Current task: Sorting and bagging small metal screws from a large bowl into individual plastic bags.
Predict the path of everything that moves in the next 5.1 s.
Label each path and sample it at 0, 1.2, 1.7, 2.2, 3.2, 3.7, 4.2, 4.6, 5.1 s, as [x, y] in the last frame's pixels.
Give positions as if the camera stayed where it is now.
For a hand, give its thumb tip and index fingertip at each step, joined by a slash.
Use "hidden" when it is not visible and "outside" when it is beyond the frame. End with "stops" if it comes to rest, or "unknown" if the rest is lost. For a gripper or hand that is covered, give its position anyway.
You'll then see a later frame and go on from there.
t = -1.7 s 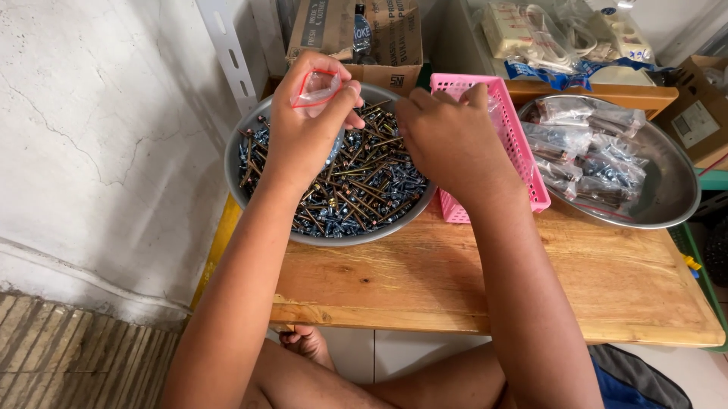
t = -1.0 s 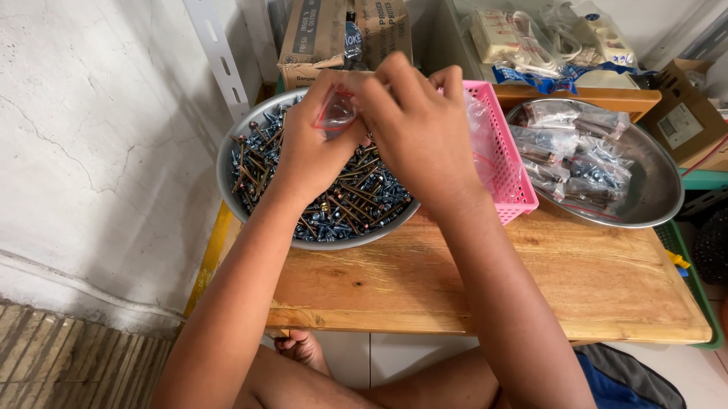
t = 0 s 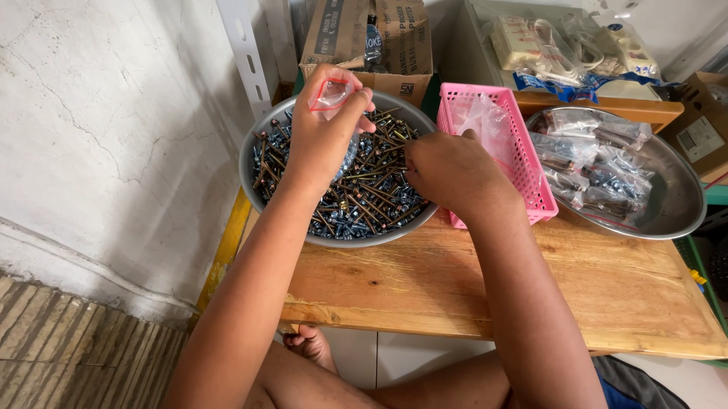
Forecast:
clear zip bag with red seal: [336, 111] [366, 116] [353, 106] [346, 107] [364, 115] [360, 116] [360, 112] [357, 111] [350, 107]
left hand: [368, 96]/[360, 89] [390, 129]/[390, 110] [388, 111]/[378, 100] [380, 104]/[372, 92] [406, 124]/[394, 104] [394, 113]/[389, 102] [393, 110]/[387, 99] [394, 113]/[383, 100] [387, 107]/[376, 98]
right hand: [419, 172]/[422, 175] [386, 101]/[397, 95] [432, 142]/[440, 142] [417, 182]/[420, 178] [388, 104]/[396, 100] [419, 144]/[434, 149] [435, 165]/[441, 170] [436, 128]/[438, 127] [429, 157]/[445, 159]

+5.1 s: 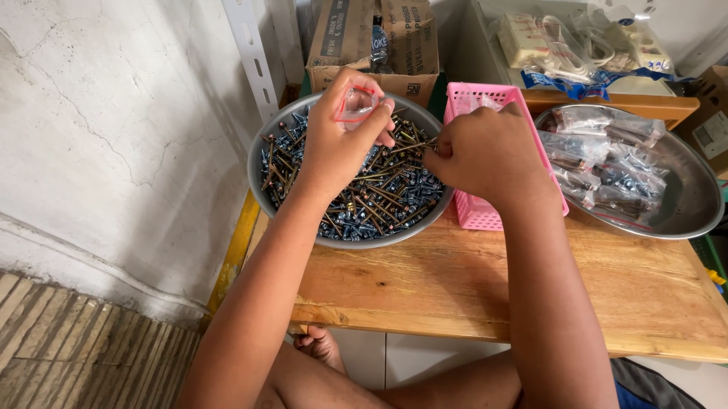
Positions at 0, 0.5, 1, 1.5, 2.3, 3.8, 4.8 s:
clear zip bag with red seal: [357, 107] [359, 108] [359, 111] [373, 120] [363, 108] [369, 111] [355, 116]
small blue screw: hidden hidden [420, 163] [386, 105] hidden hidden hidden
left hand: [393, 106]/[383, 97] [395, 107]/[385, 96] [396, 109]/[386, 100] [407, 129]/[402, 106] [396, 108]/[386, 99] [406, 115]/[397, 101] [394, 106]/[387, 101]
right hand: [436, 156]/[453, 157] [448, 170]/[444, 169] [433, 165]/[440, 166] [393, 95]/[405, 110] [443, 163]/[441, 170] [437, 92]/[440, 95] [436, 172]/[444, 168]

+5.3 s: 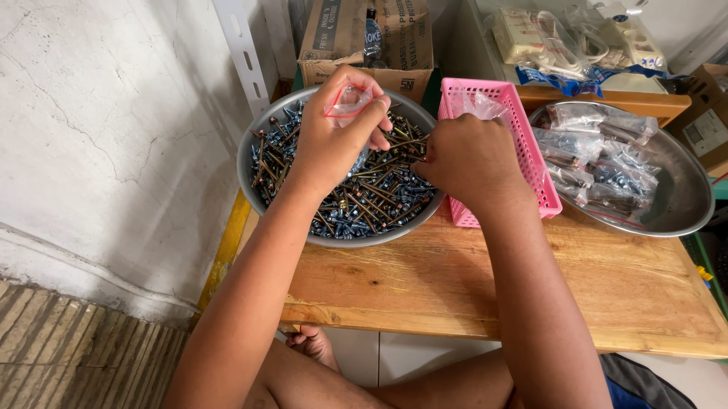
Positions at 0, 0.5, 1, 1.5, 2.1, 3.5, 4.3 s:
clear zip bag with red seal: [349, 111] [350, 110] [355, 110] [367, 114] [358, 106] [348, 102] [359, 108]
left hand: [388, 103]/[382, 97] [388, 105]/[382, 97] [392, 108]/[386, 99] [407, 122]/[400, 103] [395, 111]/[388, 100] [385, 96]/[381, 90] [398, 109]/[388, 97]
right hand: [424, 167]/[439, 163] [420, 165]/[436, 165] [428, 106]/[441, 113] [386, 113]/[390, 100] [439, 143]/[448, 145] [443, 100]/[443, 93] [428, 80]/[420, 77]

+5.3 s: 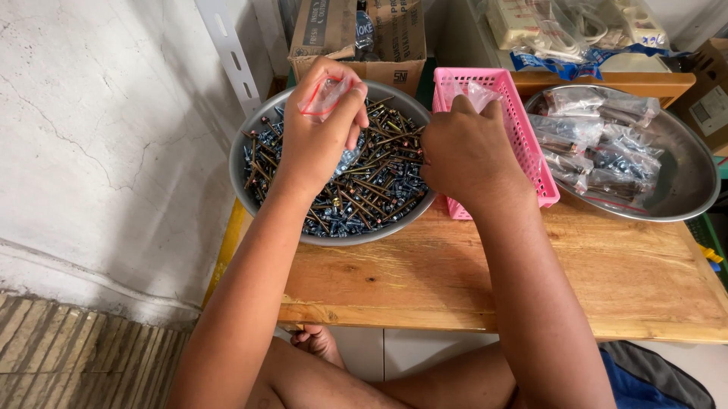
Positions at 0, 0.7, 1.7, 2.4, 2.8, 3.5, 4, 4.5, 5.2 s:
clear zip bag with red seal: [332, 111] [329, 111] [340, 106] [334, 111] [361, 83] [395, 49] [451, 99] [422, 97] [414, 104]
left hand: [361, 91]/[361, 91] [358, 89]/[358, 89] [378, 101]/[372, 92] [370, 85]/[362, 80] [369, 97]/[352, 60] [400, 107]/[397, 77] [432, 134]/[436, 104] [428, 141]/[423, 109] [419, 120]/[419, 109]
right hand: [435, 166]/[440, 156] [438, 166]/[436, 164] [403, 78]/[397, 71] [392, 124]/[384, 79] [363, 125]/[375, 103] [406, 108]/[424, 66] [445, 134]/[462, 131] [441, 140]/[454, 131] [440, 149]/[451, 135]

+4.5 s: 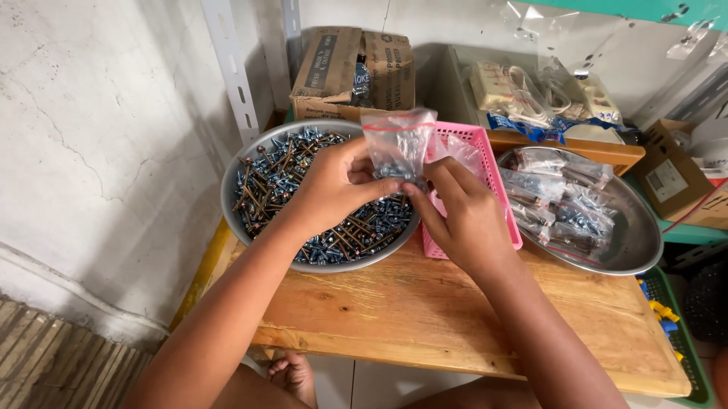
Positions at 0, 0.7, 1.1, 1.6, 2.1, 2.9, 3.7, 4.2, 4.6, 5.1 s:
clear zip bag with red seal: [398, 147] [391, 151] [395, 159] [388, 150] [391, 141] [397, 144] [405, 131] [401, 139] [402, 137] [407, 141]
left hand: [400, 185]/[399, 156] [394, 166]/[395, 155] [403, 180]/[406, 165] [403, 190]/[395, 157] [411, 182]/[401, 160] [398, 181]/[403, 159] [405, 179]/[404, 148] stops
right hand: [411, 186]/[424, 179] [411, 193]/[421, 182] [417, 193]/[431, 192] [415, 187]/[430, 199] [418, 185]/[427, 189] [414, 185]/[418, 173] [416, 184]/[426, 184] [407, 185]/[425, 196] [427, 175]/[430, 171] [423, 178]/[440, 149]

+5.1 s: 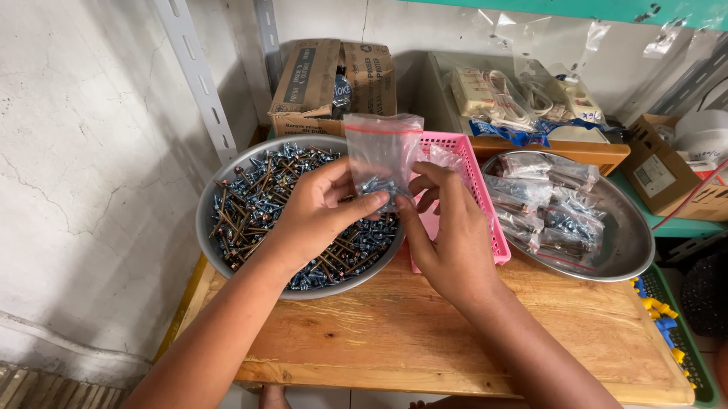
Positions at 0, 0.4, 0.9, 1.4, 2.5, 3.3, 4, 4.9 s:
clear zip bag with red seal: [382, 159] [390, 171] [385, 176] [392, 185] [411, 170] [336, 140] [358, 163] [385, 203]
left hand: [386, 203]/[386, 174] [392, 212]/[391, 188] [385, 193]/[388, 188] [392, 203]/[393, 196] [391, 213]/[392, 182] [342, 165]/[334, 153] [354, 185]/[356, 172] [374, 217]/[386, 196]
right hand: [401, 197]/[416, 167] [409, 195]/[410, 190] [417, 192]/[413, 193] [426, 187]/[423, 182] [439, 177]/[434, 166] [381, 243]/[392, 239] [386, 234]/[381, 223] [416, 184]/[428, 181]

